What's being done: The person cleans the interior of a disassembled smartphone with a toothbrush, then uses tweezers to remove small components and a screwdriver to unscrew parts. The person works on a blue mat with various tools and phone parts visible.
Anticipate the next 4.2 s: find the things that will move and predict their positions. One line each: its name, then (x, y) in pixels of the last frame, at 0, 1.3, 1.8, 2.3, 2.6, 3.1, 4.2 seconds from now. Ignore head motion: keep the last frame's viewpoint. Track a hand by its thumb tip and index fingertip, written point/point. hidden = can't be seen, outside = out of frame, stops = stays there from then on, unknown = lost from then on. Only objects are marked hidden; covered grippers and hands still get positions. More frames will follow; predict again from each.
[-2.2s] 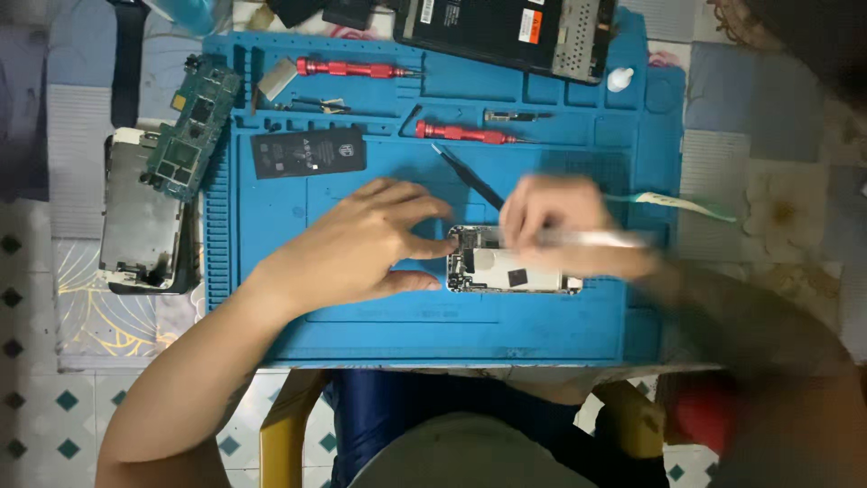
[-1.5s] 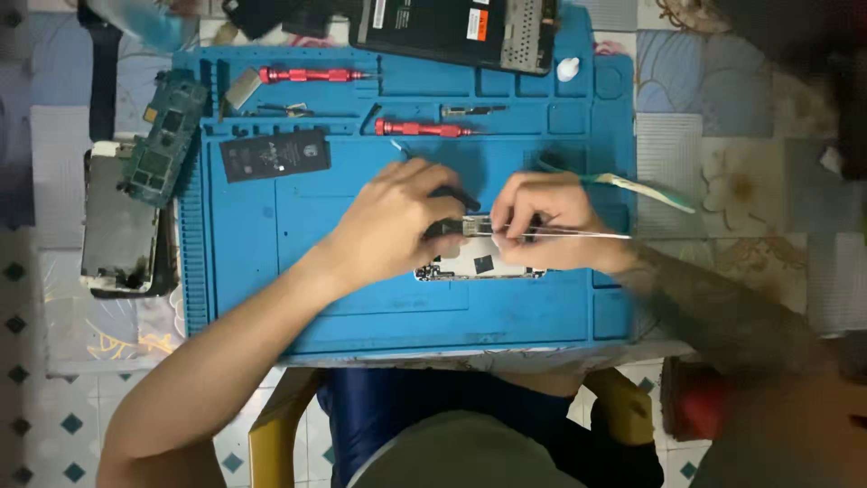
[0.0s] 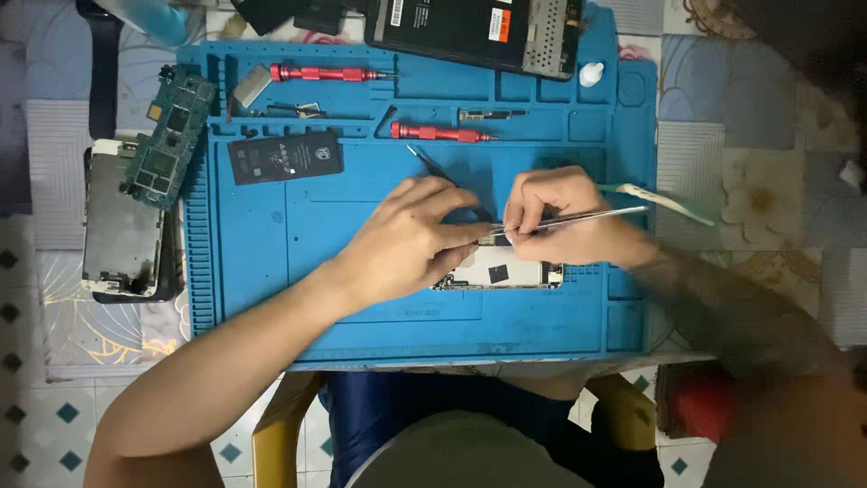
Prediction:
silver metal tweezers: (564, 221) (566, 231) (565, 238) (566, 238) (569, 222) (575, 202) (527, 130)
left hand: (469, 245)/(481, 238) (461, 249)/(468, 252) (463, 249)/(475, 249) (463, 249)/(471, 250) (459, 250)/(476, 249) (465, 245)/(482, 237) (463, 255)/(476, 247)
right hand: (507, 234)/(523, 234) (507, 243)/(528, 243) (508, 245)/(530, 248) (507, 242)/(528, 250) (509, 234)/(526, 236) (519, 207)/(526, 203) (546, 144)/(544, 127)

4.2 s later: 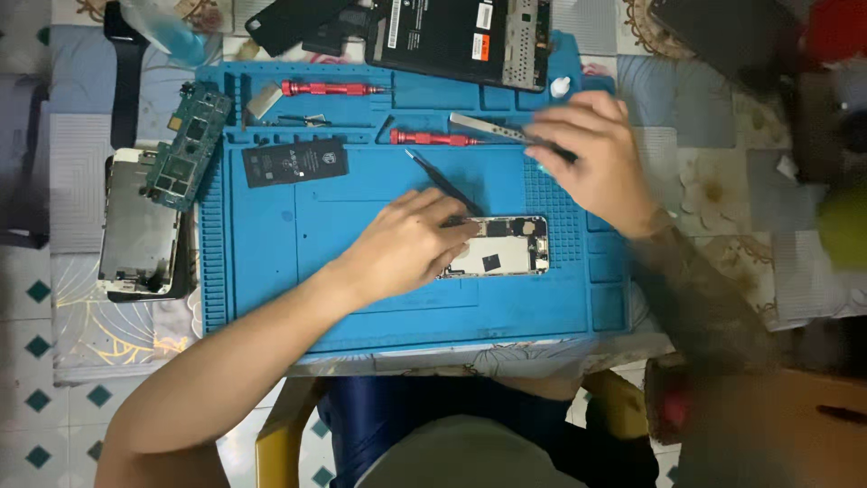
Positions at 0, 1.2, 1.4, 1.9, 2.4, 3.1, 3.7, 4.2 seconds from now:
black tweezers: (443, 182) (553, 134) (539, 204) (544, 228) (539, 228) (543, 218) (536, 242) (537, 231)
right hand: (527, 144)/(524, 129) (526, 144)/(541, 129) (501, 216)/(521, 210) (504, 231)/(525, 235) (501, 229)/(520, 233) (502, 226)/(519, 227) (493, 246)/(511, 248) (498, 233)/(517, 235)

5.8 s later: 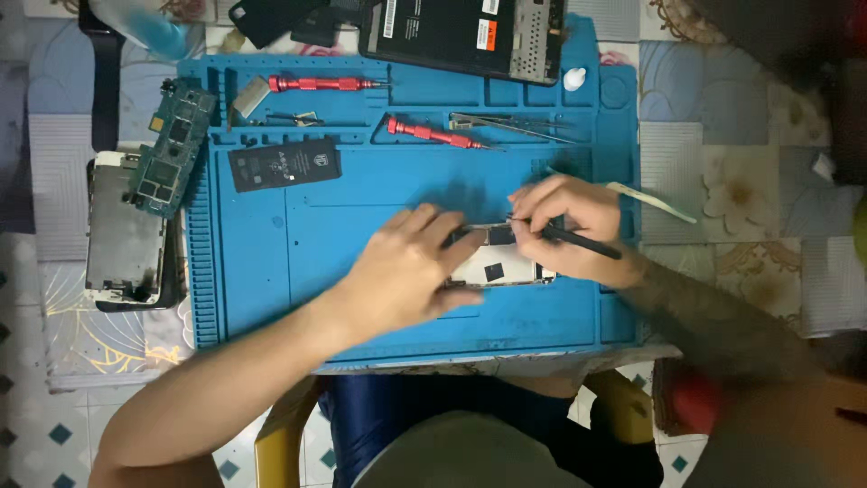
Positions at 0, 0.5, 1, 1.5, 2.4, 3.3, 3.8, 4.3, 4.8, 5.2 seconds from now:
black tweezers: (565, 235) (567, 230) (541, 266) (532, 272) (536, 250) (527, 279) (528, 267) stops
left hand: (471, 289)/(477, 244) (499, 347)/(488, 235) (451, 335)/(480, 256) (446, 326)/(460, 275) (447, 331)/(464, 275) (446, 333)/(457, 279) (443, 336)/(460, 284) stops
right hand: (510, 221)/(531, 232) (513, 219)/(535, 216) (494, 279)/(519, 273) (487, 280)/(514, 278) (487, 268)/(515, 260) (486, 284)/(506, 281) (480, 277)/(506, 274) stops

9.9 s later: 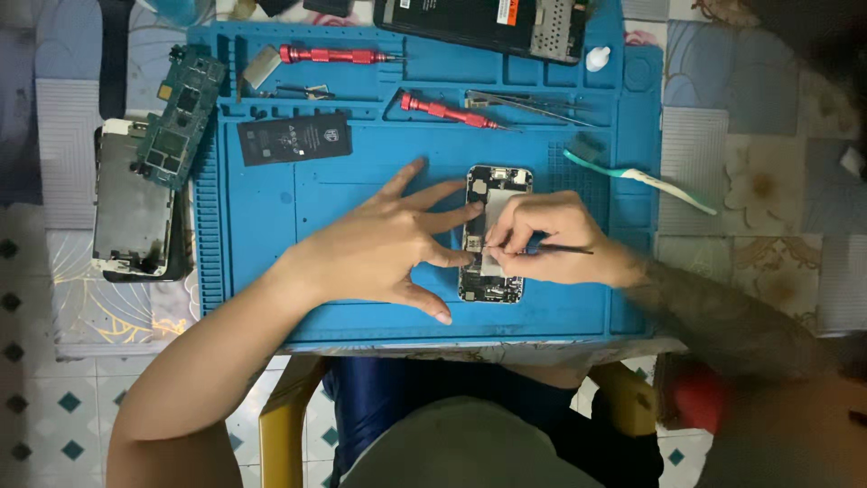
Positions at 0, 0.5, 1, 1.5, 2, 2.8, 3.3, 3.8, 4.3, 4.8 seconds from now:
black tweezers: (538, 248) (535, 248) (532, 249) (541, 248) (539, 248) (543, 246) (542, 251) (584, 164) (574, 202) (571, 190)
left hand: (445, 326)/(471, 268) (445, 325)/(470, 269) (447, 324)/(470, 269) (446, 324)/(470, 267) (446, 324)/(469, 268) (445, 324)/(469, 268) (446, 323)/(469, 268) (479, 299)/(494, 249) (433, 240)/(477, 205) (463, 266)/(505, 220)
right hand: (488, 258)/(511, 255) (488, 258)/(512, 258) (486, 259)/(506, 259) (489, 256)/(517, 254) (490, 259)/(513, 257) (497, 262)/(521, 252) (495, 264)/(521, 257) (552, 143)/(554, 137) (533, 175)/(533, 171) (529, 169)/(530, 167)

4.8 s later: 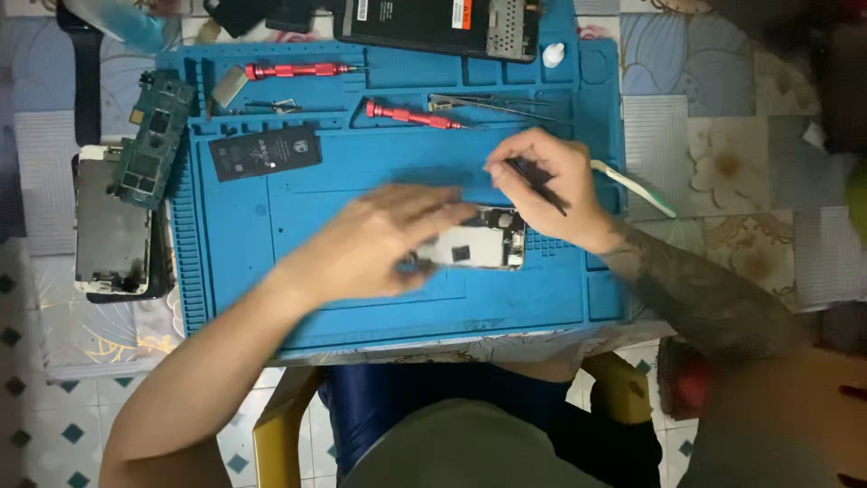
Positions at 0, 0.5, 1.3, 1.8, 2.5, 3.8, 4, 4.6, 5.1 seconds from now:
opened smartphone chassis: (462, 237) (456, 230) (454, 231) (448, 239) (446, 238) (448, 246) stops
black tweezers: (534, 183) (542, 183) (544, 196) (521, 219) (498, 215) (582, 159) (528, 181) (495, 191) (495, 191)
left hand: (437, 264)/(471, 216) (431, 270)/(450, 215) (440, 272)/(457, 224) (432, 276)/(449, 230) (430, 274)/(450, 233) (443, 285)/(476, 219) (446, 283)/(480, 217) (480, 282)/(467, 225) (479, 276)/(474, 222)
right hand: (492, 165)/(493, 164) (530, 161)/(504, 170) (498, 198)/(506, 190) (478, 216)/(472, 220) (469, 227)/(478, 218) (560, 159)/(537, 151) (511, 173)/(498, 171) (508, 133)/(493, 119) (499, 122)/(499, 113)

